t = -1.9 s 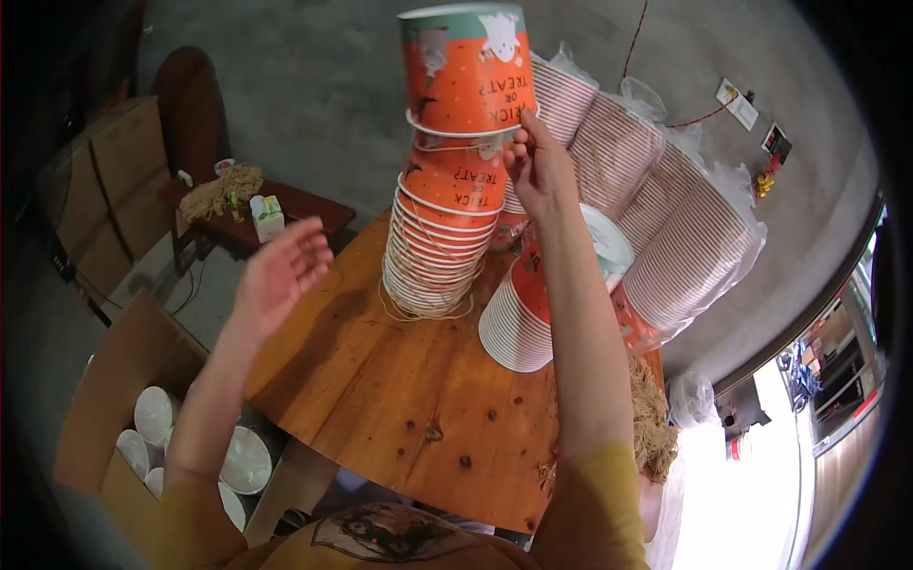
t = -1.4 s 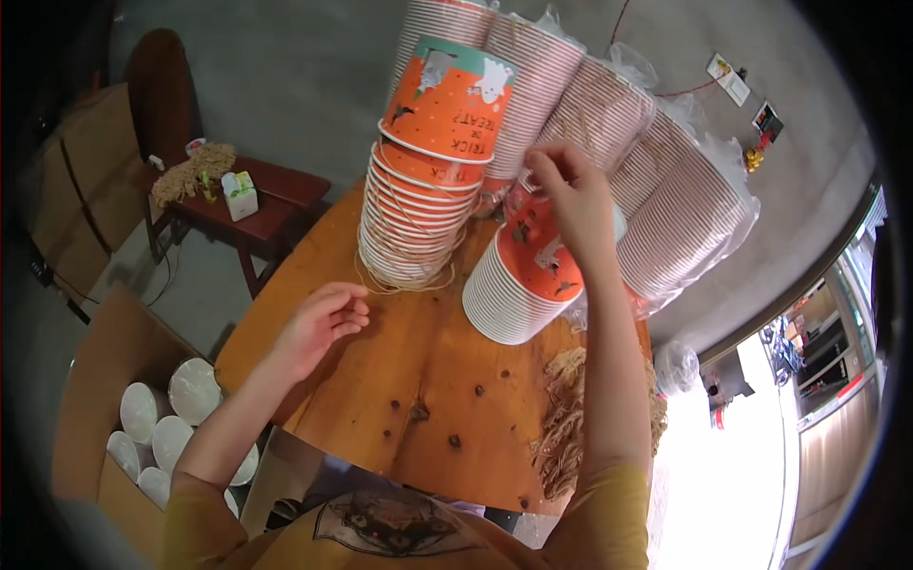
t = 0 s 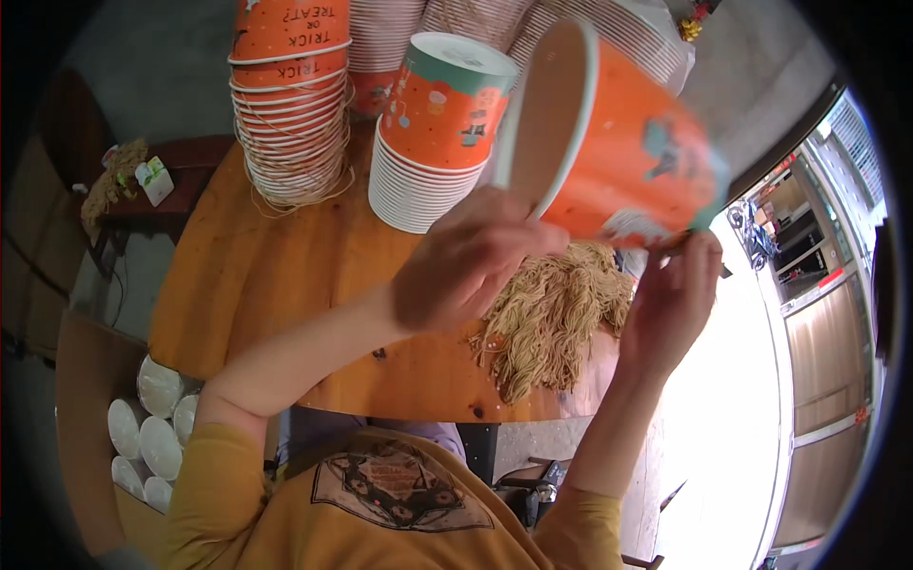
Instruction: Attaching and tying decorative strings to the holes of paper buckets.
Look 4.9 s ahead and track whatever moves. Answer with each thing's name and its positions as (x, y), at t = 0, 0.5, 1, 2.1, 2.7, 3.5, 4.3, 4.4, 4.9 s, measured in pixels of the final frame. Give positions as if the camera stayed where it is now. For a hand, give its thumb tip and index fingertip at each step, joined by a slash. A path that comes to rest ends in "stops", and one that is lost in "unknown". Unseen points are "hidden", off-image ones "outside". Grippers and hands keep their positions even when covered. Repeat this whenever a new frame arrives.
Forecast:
orange Halloween paper bucket: (611, 142) (383, 248) (390, 259) (390, 259) (390, 257) (387, 261) (384, 260) (384, 261) (373, 263)
piece of tan twine: hidden hidden (505, 385) (422, 373) (437, 347) (424, 329) (427, 342) (426, 341) (428, 323)
left hand: (524, 249)/(548, 240) (403, 333)/(434, 298) (460, 407)/(482, 353) (391, 387)/(388, 377) (385, 331)/(390, 310) (395, 335)/(405, 315) (404, 352)/(410, 343) (406, 353)/(413, 344) (401, 338)/(413, 315)
right hand: (701, 234)/(697, 231) (554, 353)/(552, 342) (477, 380)/(480, 368) (403, 383)/(409, 375) (424, 340)/(432, 346) (426, 333)/(426, 335) (426, 350)/(427, 352) (424, 346)/(427, 349) (424, 326)/(435, 330)

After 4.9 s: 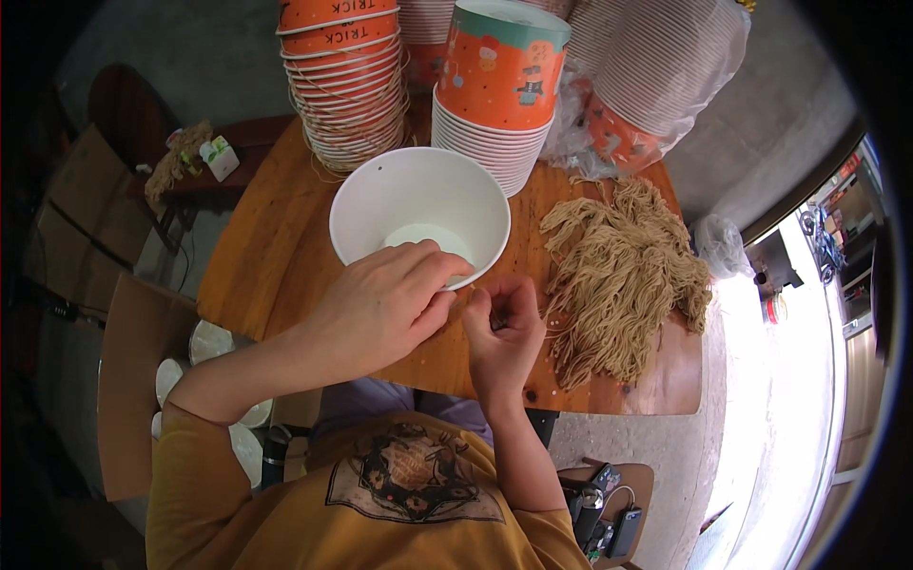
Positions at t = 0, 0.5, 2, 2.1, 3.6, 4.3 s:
orange Halloween paper bucket: (419, 218) (422, 216) (350, 217) (352, 217) (367, 210) (373, 208)
piece of tan twine: (478, 288) (482, 281) (427, 221) (422, 219) (465, 229) (442, 241)
left hand: (443, 298)/(457, 272) (458, 268)/(466, 260) (424, 230)/(427, 233) (426, 234)/(429, 236) (428, 250)/(443, 231) (423, 251)/(431, 239)
right hand: (473, 290)/(485, 296) (470, 282)/(483, 288) (423, 219)/(427, 211) (416, 204)/(418, 200) (496, 229)/(496, 215) (446, 249)/(457, 243)

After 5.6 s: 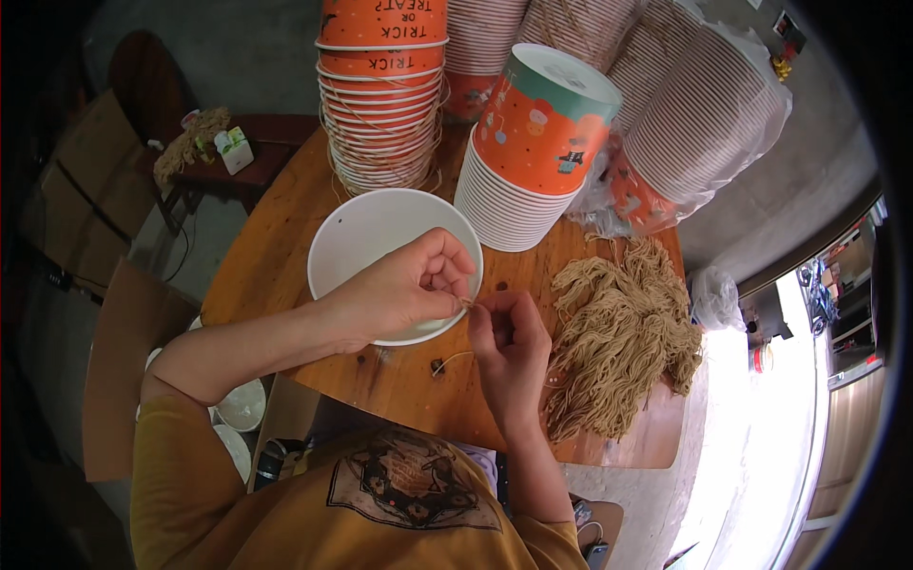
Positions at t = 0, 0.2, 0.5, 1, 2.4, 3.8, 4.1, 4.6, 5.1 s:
left hand: (457, 309)/(467, 274) (455, 309)/(466, 274) (452, 304)/(460, 273) (454, 302)/(461, 274) (457, 287)/(458, 274) (460, 296)/(456, 280) (461, 298)/(459, 281) (456, 312)/(462, 291) (452, 308)/(453, 296)

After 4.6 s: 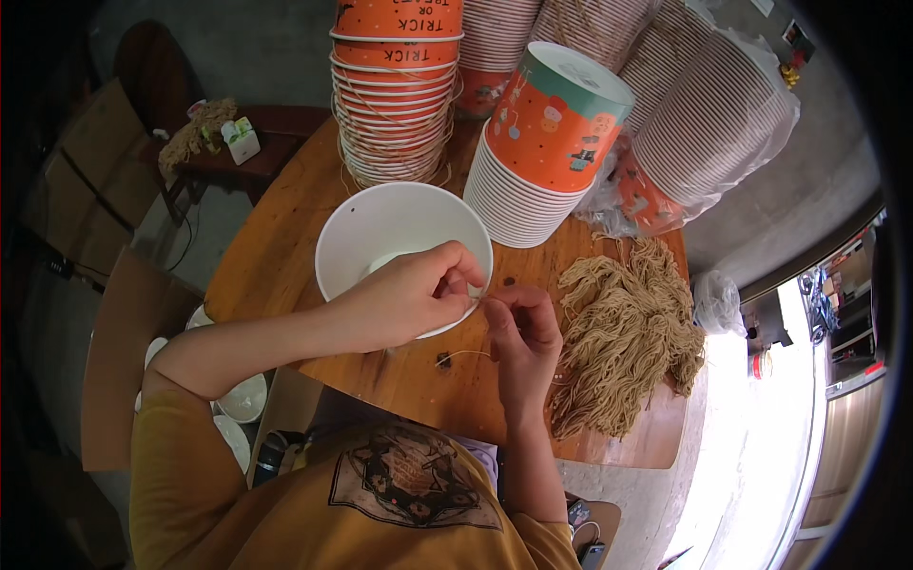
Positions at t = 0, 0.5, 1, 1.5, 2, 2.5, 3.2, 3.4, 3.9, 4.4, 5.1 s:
orange Halloween paper bucket: (404, 251) (404, 252) (403, 252) (397, 252) (401, 246) (415, 245) (464, 294) (468, 293) (468, 291) (464, 287) (438, 285)
piece of tan twine: (484, 298) (483, 304) (487, 305) (469, 312) (482, 317) (489, 290) (422, 272) (427, 273) (435, 277) (422, 288) (443, 250)
left hand: (467, 305)/(472, 284) (462, 300)/(463, 289) (451, 301)/(460, 284) (453, 299)/(465, 277) (441, 290)/(452, 275) (398, 332)/(411, 317) (411, 290)/(395, 285) (413, 290)/(402, 286) (402, 301)/(387, 292) (389, 289)/(395, 279) (344, 275)/(354, 270)
right hand: (488, 305)/(496, 302) (496, 310)/(498, 308) (509, 307)/(507, 308) (472, 324)/(481, 310) (497, 326)/(498, 322) (514, 298)/(521, 291) (436, 267)/(445, 267) (440, 259)/(454, 263) (462, 262)/(475, 262) (452, 285)/(462, 282) (522, 231)/(509, 232)

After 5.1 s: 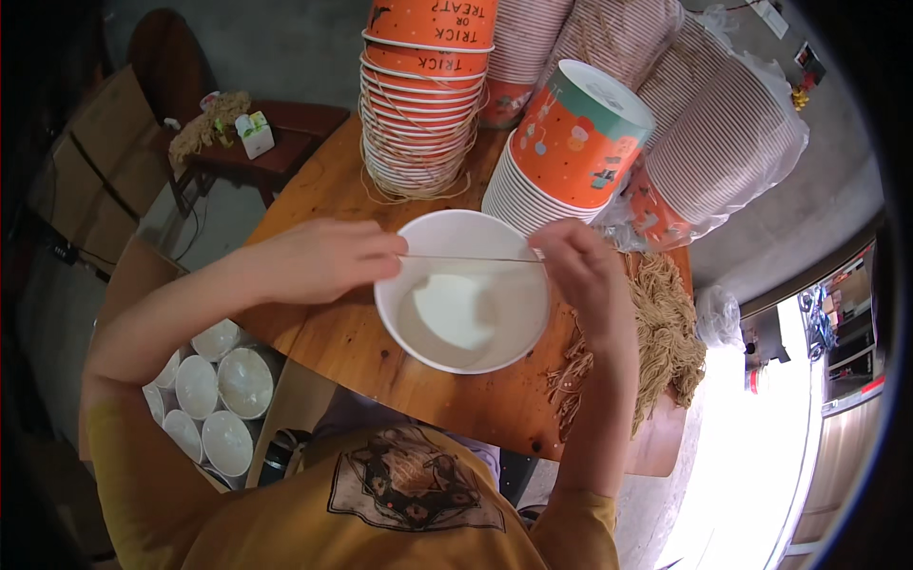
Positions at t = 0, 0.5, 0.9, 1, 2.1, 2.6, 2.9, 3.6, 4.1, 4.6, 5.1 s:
orange Halloween paper bucket: (462, 292) (455, 261) (455, 261) (455, 261) (457, 265) (459, 265) (447, 261) (447, 259) (453, 266) (470, 270) (468, 270)
piece of tan twine: (472, 259) (517, 272) (530, 260) (531, 275) (528, 273) (530, 273) (529, 273) (534, 279) (533, 284) (536, 297) (547, 298)
left hand: (371, 277)/(382, 273) (461, 300)/(490, 253) (491, 371)/(507, 330) (474, 373)/(490, 343) (465, 333)/(483, 310) (468, 332)/(483, 308) (476, 310)/(482, 302) (510, 311)/(515, 301) (511, 321)/(523, 300) (539, 321)/(538, 327) (539, 320)/(535, 331)
right hand: (549, 246)/(536, 246) (596, 276)/(580, 258) (611, 286)/(601, 262) (599, 299)/(591, 280) (490, 345)/(503, 350) (489, 336)/(499, 341) (488, 333)/(497, 336) (510, 317)/(518, 314) (524, 306)/(519, 304) (554, 305)/(550, 294) (542, 341)/(558, 327)

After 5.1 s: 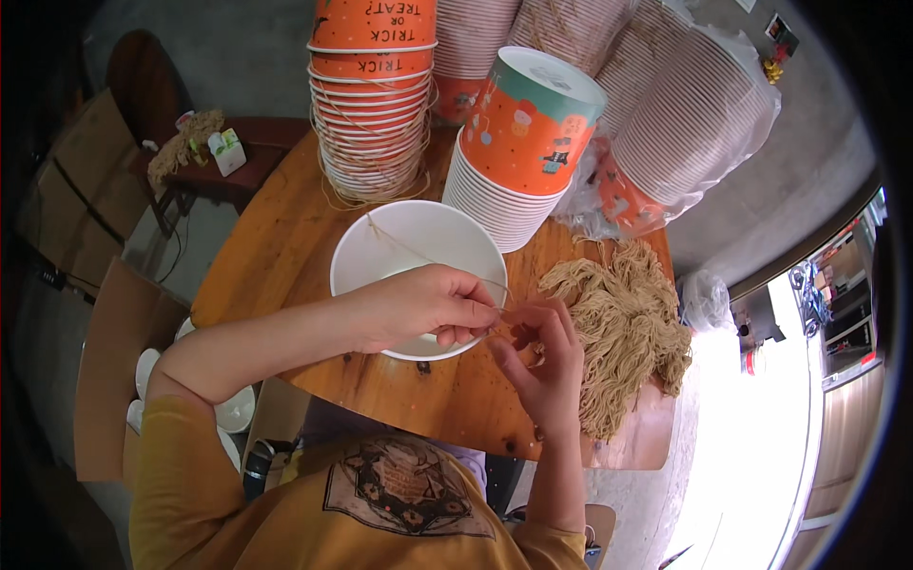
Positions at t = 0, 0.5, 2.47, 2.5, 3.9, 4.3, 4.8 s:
piece of tan twine: (501, 291) (499, 308) (489, 300) (489, 300) (501, 315) (501, 315) (493, 312)
left hand: (493, 314)/(491, 326) (491, 314)/(494, 319) (461, 336)/(454, 320) (460, 334)/(454, 319) (482, 331)/(491, 294) (487, 331)/(492, 283) (482, 337)/(493, 295)
right hand: (499, 335)/(515, 320) (480, 344)/(487, 334) (477, 333)/(491, 329) (477, 334)/(491, 329) (502, 343)/(509, 327) (511, 356)/(504, 330) (497, 339)/(503, 329)

